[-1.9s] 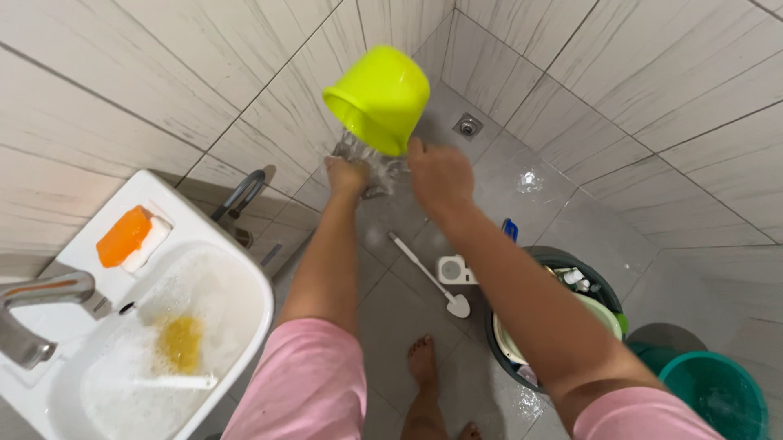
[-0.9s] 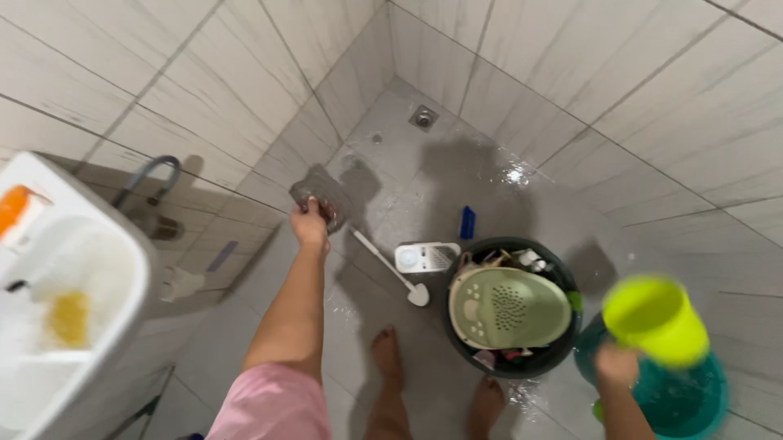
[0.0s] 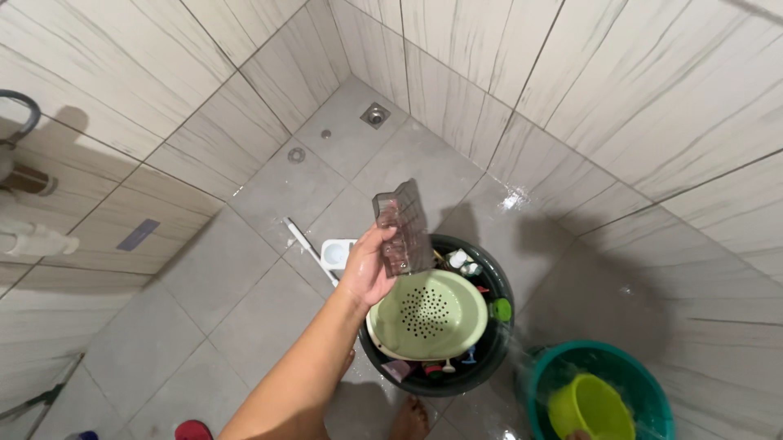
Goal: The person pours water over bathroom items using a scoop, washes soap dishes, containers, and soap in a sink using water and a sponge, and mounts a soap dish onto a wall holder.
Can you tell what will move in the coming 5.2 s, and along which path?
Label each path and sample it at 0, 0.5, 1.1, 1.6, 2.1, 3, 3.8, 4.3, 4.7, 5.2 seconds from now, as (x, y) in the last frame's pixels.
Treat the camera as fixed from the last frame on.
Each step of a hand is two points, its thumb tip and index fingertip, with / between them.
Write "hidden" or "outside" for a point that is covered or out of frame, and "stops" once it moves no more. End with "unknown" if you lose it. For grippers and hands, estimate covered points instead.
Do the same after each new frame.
lime green water scoop: (577, 352) (608, 379) outside outside outside (460, 324) hidden hidden hidden hidden
translucent gray soap tray: (404, 229) (340, 217) (183, 171) (127, 106) (104, 108) (113, 173) (77, 211) outside outside outside
left hand: (394, 227)/(405, 207) (336, 196)/(343, 180) (186, 143)/(215, 152) (129, 88)/(153, 99) (105, 105)/(120, 110) (120, 197)/(100, 160) (8, 205)/(18, 216) outside outside outside

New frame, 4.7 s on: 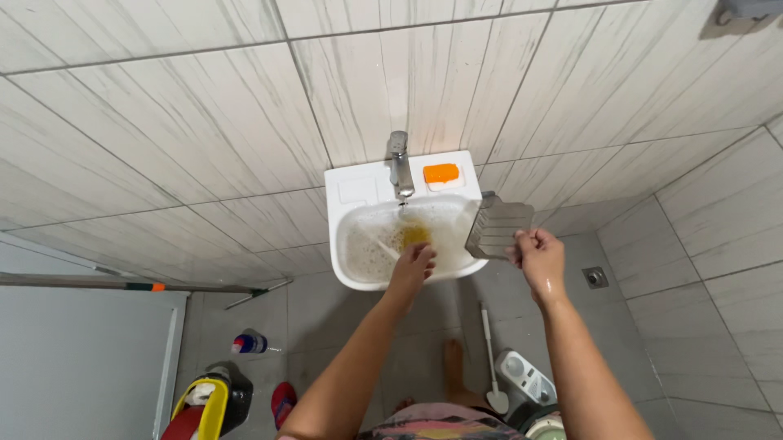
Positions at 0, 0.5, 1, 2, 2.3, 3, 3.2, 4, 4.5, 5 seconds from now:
translucent gray soap tray: (499, 229) (463, 234) (428, 234) (395, 255) (376, 258) (364, 270) (364, 269) (351, 249) (338, 238) (351, 238)
orange soap bar: (440, 172) (440, 172) (433, 173) (436, 174) (398, 211) (393, 213) (395, 213) (425, 234) (407, 243) (364, 229)
left hand: (427, 252)/(429, 247) (443, 239)/(441, 233) (409, 241)/(409, 238) (377, 267)/(377, 262) (358, 268)/(357, 262) (346, 283)/(345, 275) (346, 282)/(346, 275) (346, 261)/(334, 247) (335, 259)/(320, 238) (343, 250)/(339, 241)
right hand: (519, 233)/(513, 239) (511, 181)/(501, 188) (428, 185)/(431, 162) (432, 170)/(429, 168) (396, 205)/(385, 197) (390, 197)/(380, 202) (395, 197)/(381, 200) (419, 226)/(416, 222) (406, 233)/(399, 235) (382, 219)/(373, 234)

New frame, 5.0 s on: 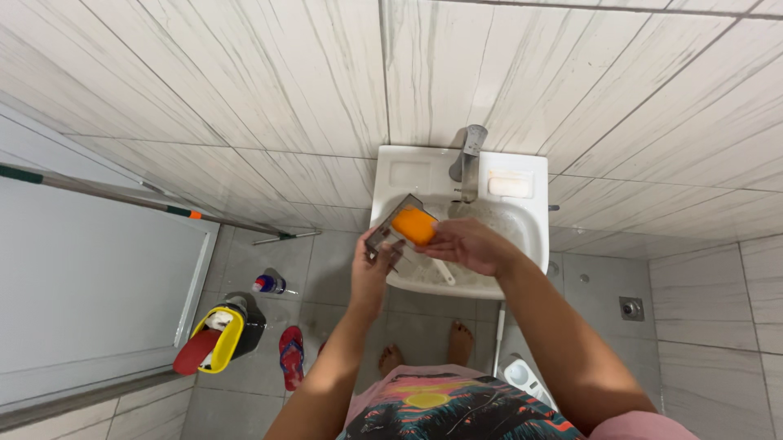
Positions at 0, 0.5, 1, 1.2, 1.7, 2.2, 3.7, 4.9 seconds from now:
translucent gray soap tray: (398, 229) (391, 232) (386, 232) (385, 236) (380, 248) (390, 242) (473, 248) (700, 205)
orange soap bar: (415, 225) (404, 220) (396, 220) (394, 224) (389, 237) (400, 231) (487, 242) (732, 211)
white soap bar: (509, 186) (509, 186) (467, 205) (451, 213) (458, 216) (465, 227) (464, 262) (668, 221)
left hand: (386, 242)/(383, 227) (369, 240)/(371, 230) (362, 244)/(365, 235) (359, 248)/(362, 239) (355, 258)/(358, 250) (362, 250)/(366, 241) (444, 248)/(448, 240) (664, 189)/(667, 191)
right hand: (437, 220)/(422, 232) (521, 198)/(525, 191) (488, 204)/(485, 187) (444, 215)/(445, 203) (449, 193)/(444, 197) (452, 229)/(462, 239) (546, 265)/(544, 274) (494, 248)/(490, 242)

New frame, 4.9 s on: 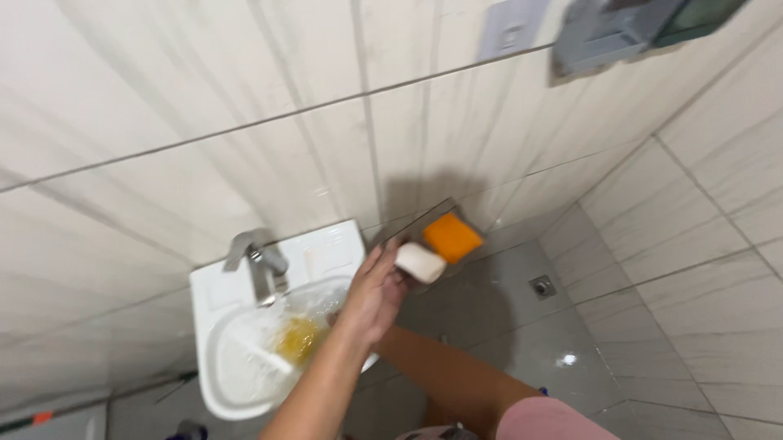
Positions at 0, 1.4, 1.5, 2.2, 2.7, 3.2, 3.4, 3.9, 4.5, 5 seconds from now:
translucent gray soap tray: (428, 242) (650, 38) (643, 37) (661, 26) (643, 26) (636, 25) (637, 22) (657, 21) stops
orange soap bar: (451, 237) (699, 20) (687, 19) (704, 8) (681, 13) (678, 11) (682, 5) (697, 3) outside outside
white soap bar: (420, 262) (647, 44) (641, 43) (659, 27) (632, 25) (625, 26) (629, 19) (654, 15) (655, 7) (653, 6)
left hand: (388, 244)/(405, 237) (608, 37)/(618, 54) (602, 39)/(610, 53) (624, 21)/(622, 38) (606, 11)/(604, 28) (592, 24)/(599, 31) (588, 24)/(598, 36) (642, 14)/(624, 20) (643, 8)/(604, 29) (640, 7)/(602, 30)
right hand: (332, 328)/(331, 322) (556, 259)/(546, 273) (551, 261)/(542, 275) (539, 274)/(531, 289) (531, 276)/(524, 290) (536, 276)/(528, 292) (536, 275)/(528, 290) (534, 278)/(527, 293) (535, 280)/(527, 294) (526, 281)/(518, 295)

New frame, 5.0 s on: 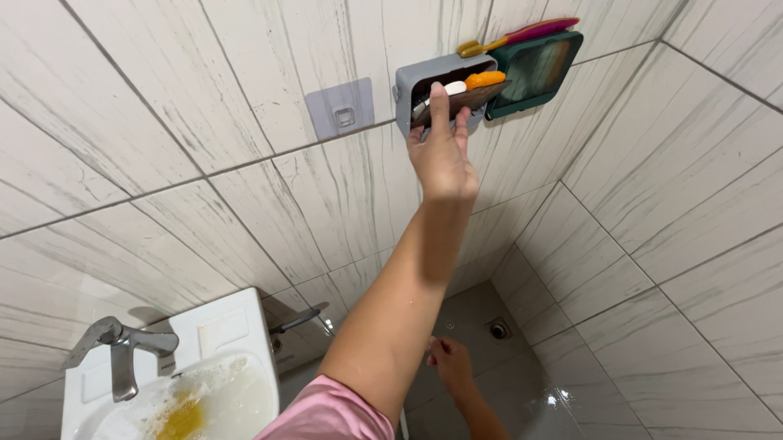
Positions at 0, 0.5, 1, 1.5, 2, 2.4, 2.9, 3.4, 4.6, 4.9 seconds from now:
orange soap bar: (485, 81) (483, 75) (482, 77) (480, 75) (474, 86) (471, 93) (471, 93) (471, 93) hidden hidden
white soap bar: (453, 89) (452, 83) (452, 85) (451, 84) (438, 88) (432, 98) (432, 98) (432, 98) hidden hidden
yellow scrub sponge: (182, 418) (182, 418) (182, 418) (182, 418) (182, 418) (182, 418) (182, 418) (182, 418) outside hidden
left hand: (438, 91)/(432, 106) (436, 86)/(441, 110) (439, 86)/(417, 130) (437, 79)/(426, 116) (443, 86)/(427, 133) (445, 128)/(391, 120) (447, 128)/(443, 84) (452, 136)/(448, 87) outside (184, 413)/(195, 406)
right hand: (432, 338)/(426, 354) (429, 338)/(423, 355) (427, 340)/(425, 359) (424, 342)/(415, 351) (421, 345)/(413, 354) (425, 344)/(421, 361) (419, 343)/(415, 359) (419, 345)/(416, 362) outside/(148, 427) (169, 435)/(161, 414)

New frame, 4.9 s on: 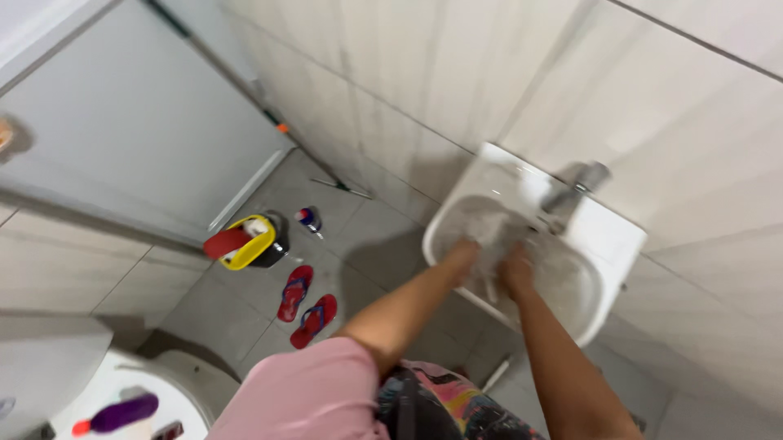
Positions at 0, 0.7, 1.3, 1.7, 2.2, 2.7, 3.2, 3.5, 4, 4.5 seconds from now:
red-brown cardboard soap box: (168, 431) (168, 431) (168, 431) (168, 431) (170, 427) (159, 435) (257, 346) (384, 298) (434, 273) (478, 262)
left hand: (474, 242)/(473, 242) (348, 280)/(354, 272) outside outside outside outside/(171, 422) (229, 330)/(244, 323) (372, 273)/(392, 281) (439, 237)/(456, 225) (501, 239)/(525, 249)
right hand: (478, 255)/(483, 237) (322, 331)/(311, 321) outside (187, 435)/(180, 406) (177, 419)/(185, 410) outside (264, 379)/(266, 346) (467, 297)/(461, 281) (536, 217)/(526, 214) (494, 301)/(501, 238)

